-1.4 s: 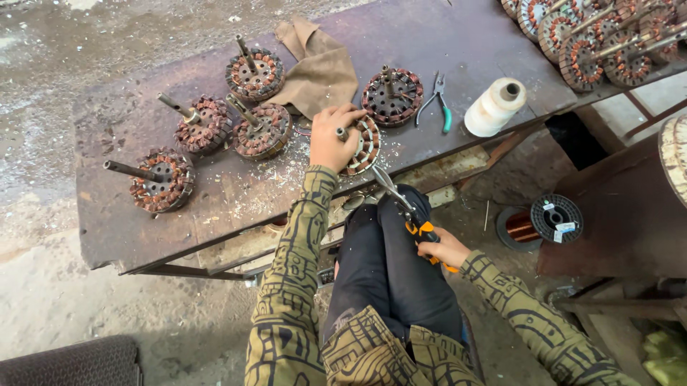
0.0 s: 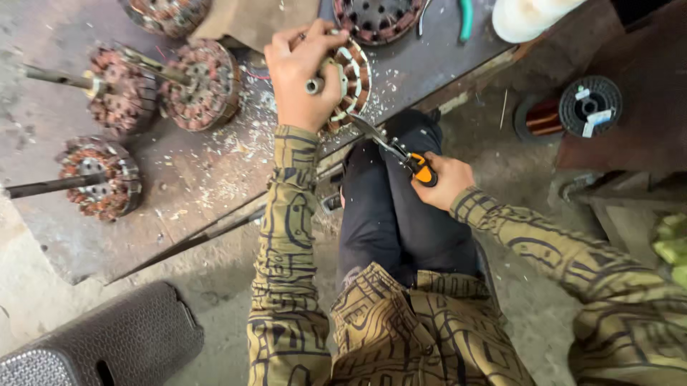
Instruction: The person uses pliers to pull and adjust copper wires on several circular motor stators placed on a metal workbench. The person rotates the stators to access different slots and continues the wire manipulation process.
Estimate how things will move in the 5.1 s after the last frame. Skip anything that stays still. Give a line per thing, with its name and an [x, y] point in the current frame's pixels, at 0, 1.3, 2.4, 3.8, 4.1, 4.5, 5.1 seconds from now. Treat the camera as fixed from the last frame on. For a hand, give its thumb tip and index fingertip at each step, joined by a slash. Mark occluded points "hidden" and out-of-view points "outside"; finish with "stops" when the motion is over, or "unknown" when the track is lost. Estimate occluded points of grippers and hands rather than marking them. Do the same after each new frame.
orange and black handled pliers: [403, 157] [417, 158] [403, 158] [402, 140] [421, 143] [424, 148] [418, 160]
left hand: [325, 69]/[339, 39] [336, 61]/[347, 32] [336, 62]/[353, 34] [335, 59]/[351, 35] [333, 63]/[353, 40] [331, 74]/[354, 50] [342, 74]/[362, 57]
right hand: [413, 180]/[421, 161] [448, 200]/[428, 184] [401, 193]/[401, 174] [411, 169]/[415, 138] [425, 173]/[424, 163] [427, 172]/[425, 172] [416, 177]/[420, 171]

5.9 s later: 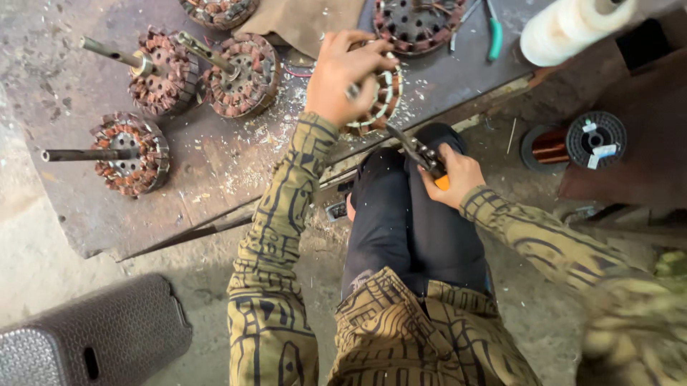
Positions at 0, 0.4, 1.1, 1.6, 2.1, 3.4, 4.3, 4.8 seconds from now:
copper stator with white insulation: [365, 94] [365, 96] [367, 99] [362, 75] [371, 88] [369, 71] [359, 80] [359, 82]
orange and black handled pliers: [424, 158] [440, 173] [417, 159] [408, 142] [425, 164] [435, 178] [440, 170] [444, 172]
left hand: [367, 79]/[387, 63] [368, 80]/[386, 69] [370, 82]/[387, 65] [361, 57]/[362, 23] [372, 69]/[378, 39] [377, 81]/[357, 24] [383, 122]/[338, 40] [382, 131]/[342, 57]
right hand: [421, 173]/[436, 163] [428, 192]/[434, 177] [414, 165]/[423, 159] [408, 168]/[424, 143] [430, 195]/[424, 159] [456, 226]/[464, 186] [458, 216]/[470, 184] [457, 218]/[474, 188]

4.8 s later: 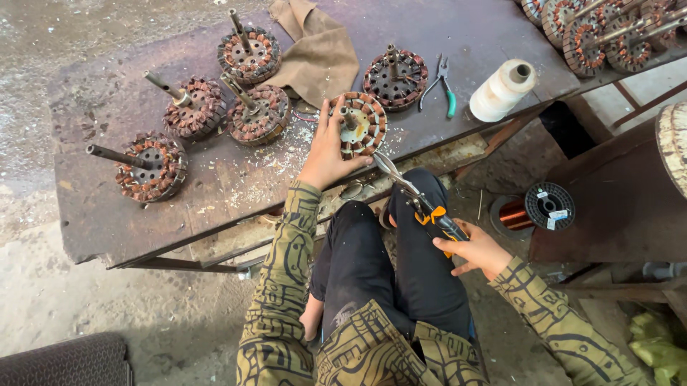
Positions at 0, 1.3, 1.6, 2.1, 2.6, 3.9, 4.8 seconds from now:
copper stator with white insulation: [355, 124] [363, 129] [368, 131] [367, 128] [370, 129] [371, 139] [371, 137]
orange and black handled pliers: [423, 206] [416, 208] [413, 211] [413, 209] [416, 215] [440, 214] [429, 211]
left hand: [372, 164]/[344, 105] [372, 107]/[373, 90] [370, 123]/[378, 102] [369, 129]/[378, 114] [369, 130]/[377, 116] [375, 124]/[383, 118] [376, 128]/[397, 107]
right hand: [436, 242]/[449, 223] [428, 238]/[444, 227] [423, 242]/[435, 228] [423, 236]/[432, 220] [422, 244]/[436, 227] [443, 250]/[440, 225] [446, 248]/[449, 248]

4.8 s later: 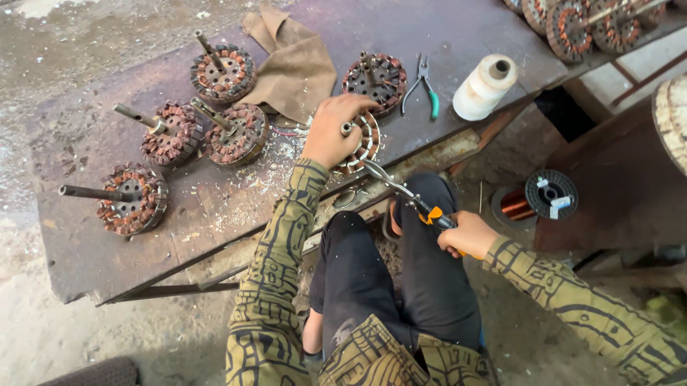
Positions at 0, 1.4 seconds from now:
left hand: [353, 131]/[370, 108] [356, 141]/[369, 130]

